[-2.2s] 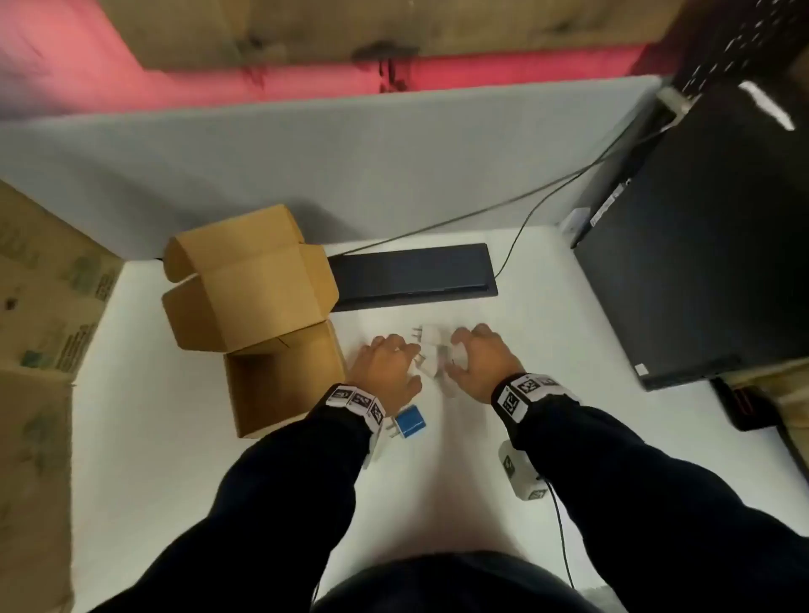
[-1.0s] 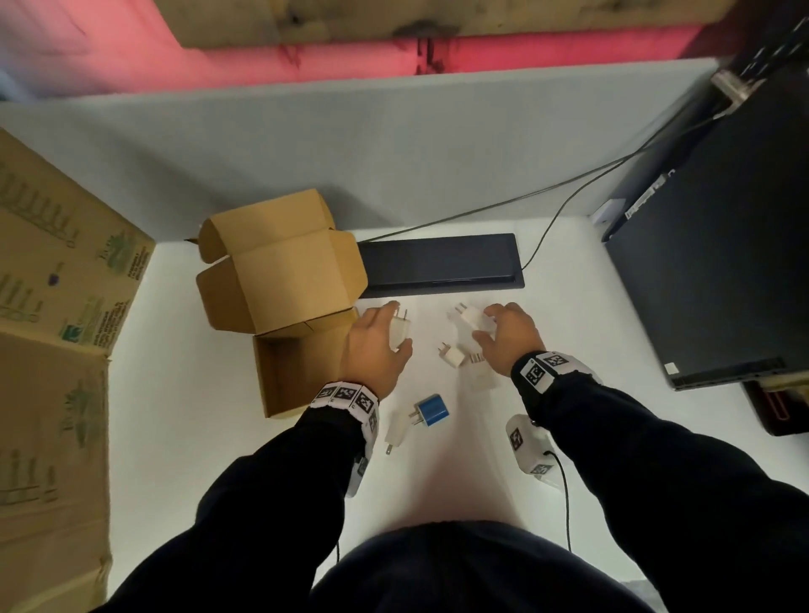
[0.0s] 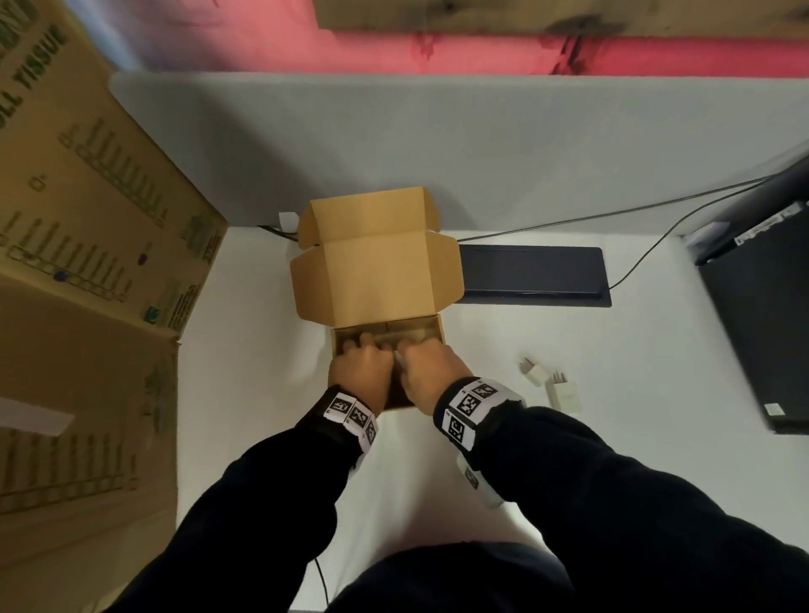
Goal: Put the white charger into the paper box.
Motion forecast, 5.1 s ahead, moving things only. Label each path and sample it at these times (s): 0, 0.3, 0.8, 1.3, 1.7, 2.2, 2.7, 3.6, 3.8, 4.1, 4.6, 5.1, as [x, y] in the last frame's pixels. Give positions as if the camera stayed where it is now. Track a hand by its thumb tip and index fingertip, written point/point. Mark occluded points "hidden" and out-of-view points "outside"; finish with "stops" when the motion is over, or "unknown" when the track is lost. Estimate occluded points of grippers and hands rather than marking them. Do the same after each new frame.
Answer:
brown cardboard box with lid: [383, 313] [386, 314] [393, 310] [397, 310] [406, 315] [418, 316] [459, 316] [460, 309] [460, 313] stops
white charger: [399, 359] [403, 359] [383, 354] [383, 354] [392, 360] [459, 360] stops
white charger: [562, 394] [562, 394] [562, 394] [562, 394] [562, 394] [563, 373] [564, 346] [470, 350] [471, 352] [481, 354] stops
white charger: [476, 446] [476, 446] [476, 446] [476, 446] [476, 446] [476, 446] [476, 446] [476, 446] [476, 446] [476, 446] [474, 444] [472, 376]
left hand: [379, 373]/[377, 362] [366, 370]/[324, 347] [358, 354]/[355, 356] [364, 356]/[357, 359] [370, 353]/[351, 346] [383, 366]/[367, 344] [441, 351]/[403, 338] [445, 354]/[411, 337] [449, 354]/[412, 344] [446, 361]/[409, 348] [433, 391]/[415, 376] [429, 358]/[404, 339]
right hand: [404, 367]/[404, 366] [399, 371]/[408, 364] [392, 379]/[390, 355] [400, 381]/[392, 352] [407, 382]/[401, 348] [550, 383]/[561, 361] [551, 356]/[560, 326] [479, 365]/[466, 334] [485, 369]/[470, 335] [513, 365]/[506, 352] [498, 455]/[488, 446] [481, 393]/[487, 380]

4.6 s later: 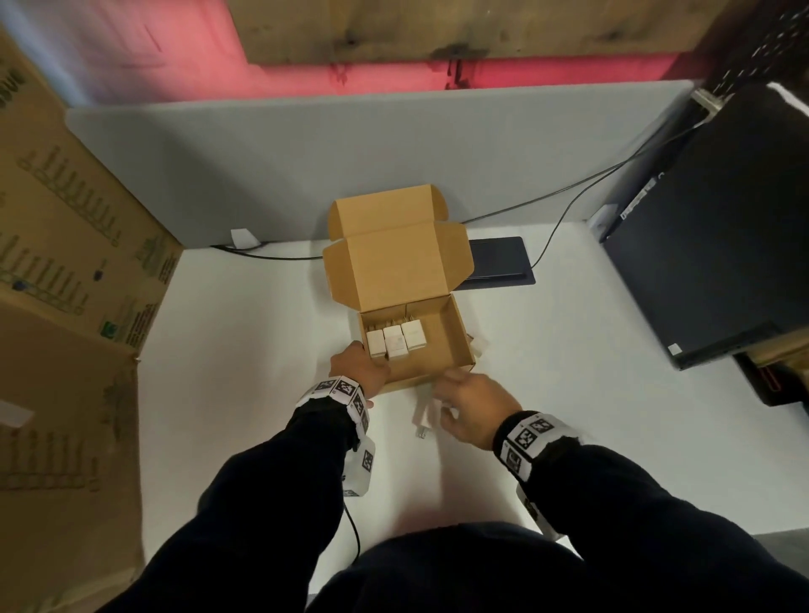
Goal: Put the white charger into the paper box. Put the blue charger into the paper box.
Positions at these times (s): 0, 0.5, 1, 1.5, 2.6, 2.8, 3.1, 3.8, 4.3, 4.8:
brown cardboard box with lid: [403, 298] [404, 299] [403, 298] [404, 298] [413, 292] [414, 291] [416, 289] [421, 294] stops
white charger: [427, 412] [417, 348] [425, 335] [432, 324] [450, 321] stops
blue charger: [459, 395] [459, 395] [459, 395] [459, 395] [426, 367] [419, 340] [412, 355] [413, 365] [411, 363] [417, 359]
left hand: [385, 369]/[369, 360] [379, 340]/[356, 329] [402, 343]/[363, 332] [394, 338]/[365, 330] [373, 339]/[383, 339] [378, 331]/[379, 331] [384, 326]/[381, 334] [385, 334]/[368, 323] [385, 331]/[372, 325] [398, 331]/[387, 327]
right hand: [446, 413]/[437, 407] [423, 358]/[428, 347] [435, 313]/[436, 310] [432, 334]/[431, 317] [413, 388]/[438, 366] [406, 352]/[424, 335] [406, 365]/[414, 351] [427, 364]/[418, 358] [418, 367]/[409, 362] [429, 337]/[422, 330]

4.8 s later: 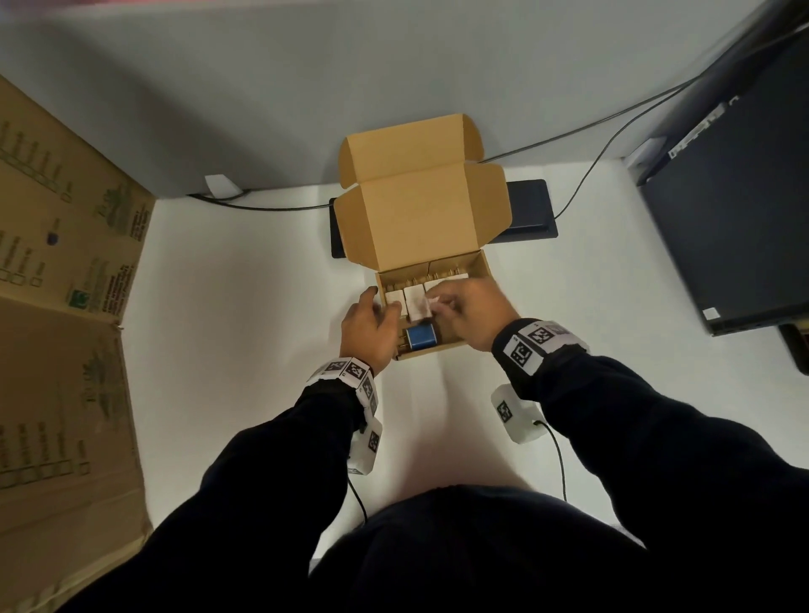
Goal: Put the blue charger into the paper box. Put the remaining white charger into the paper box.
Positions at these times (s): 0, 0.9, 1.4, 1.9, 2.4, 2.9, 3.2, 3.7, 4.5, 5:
white charger with dark marking: hidden hidden [460, 301] [463, 325] [455, 325] [447, 324] stops
small white charger: hidden [510, 302] hidden hidden hidden [503, 306] [497, 275] hidden hidden [470, 323]
left hand: [399, 298]/[387, 291] [417, 340]/[386, 284] [419, 339]/[384, 286] [420, 337]/[395, 292] [419, 335]/[392, 290] [401, 329]/[370, 291] [425, 311]/[355, 274] [434, 328]/[366, 261] stops
right hand: [434, 305]/[427, 296] [545, 414]/[561, 378] [463, 296]/[479, 298] [471, 331]/[475, 323] [453, 316]/[453, 314] [494, 313]/[491, 300] [487, 283]/[489, 255] [475, 304]/[467, 307] [479, 315]/[481, 312] [466, 317]/[484, 319]

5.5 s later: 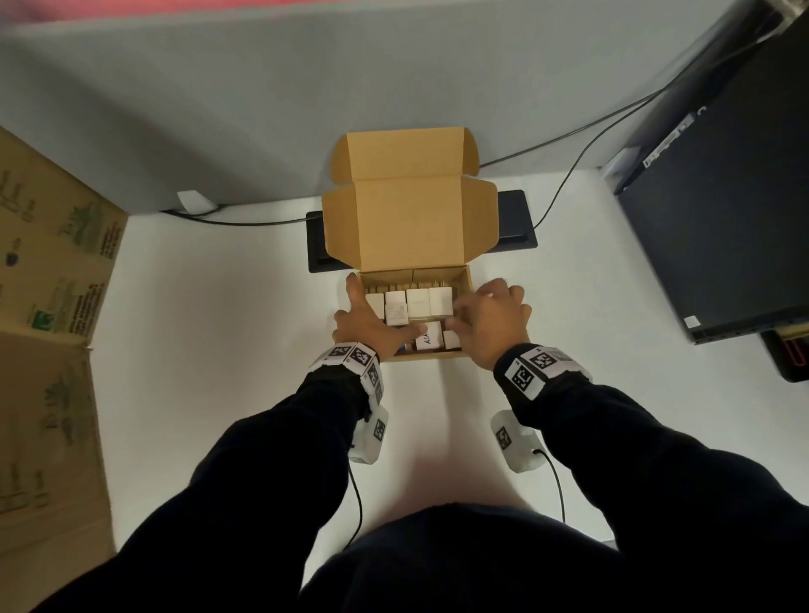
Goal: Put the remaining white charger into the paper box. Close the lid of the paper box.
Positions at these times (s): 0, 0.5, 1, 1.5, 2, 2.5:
brown cardboard box with lid: [412, 259] [415, 260] [422, 324] [425, 344] [425, 340] [431, 289]
left hand: [428, 324]/[359, 278] [320, 203]/[359, 244] [333, 266]/[365, 281] [381, 359]/[368, 384] [390, 370]/[372, 385] [395, 339]/[418, 299]
right hand: [448, 320]/[455, 317] [502, 196]/[478, 218] [503, 260]/[476, 282] [477, 358]/[478, 365] [483, 366]/[483, 362] [493, 325]/[473, 297]

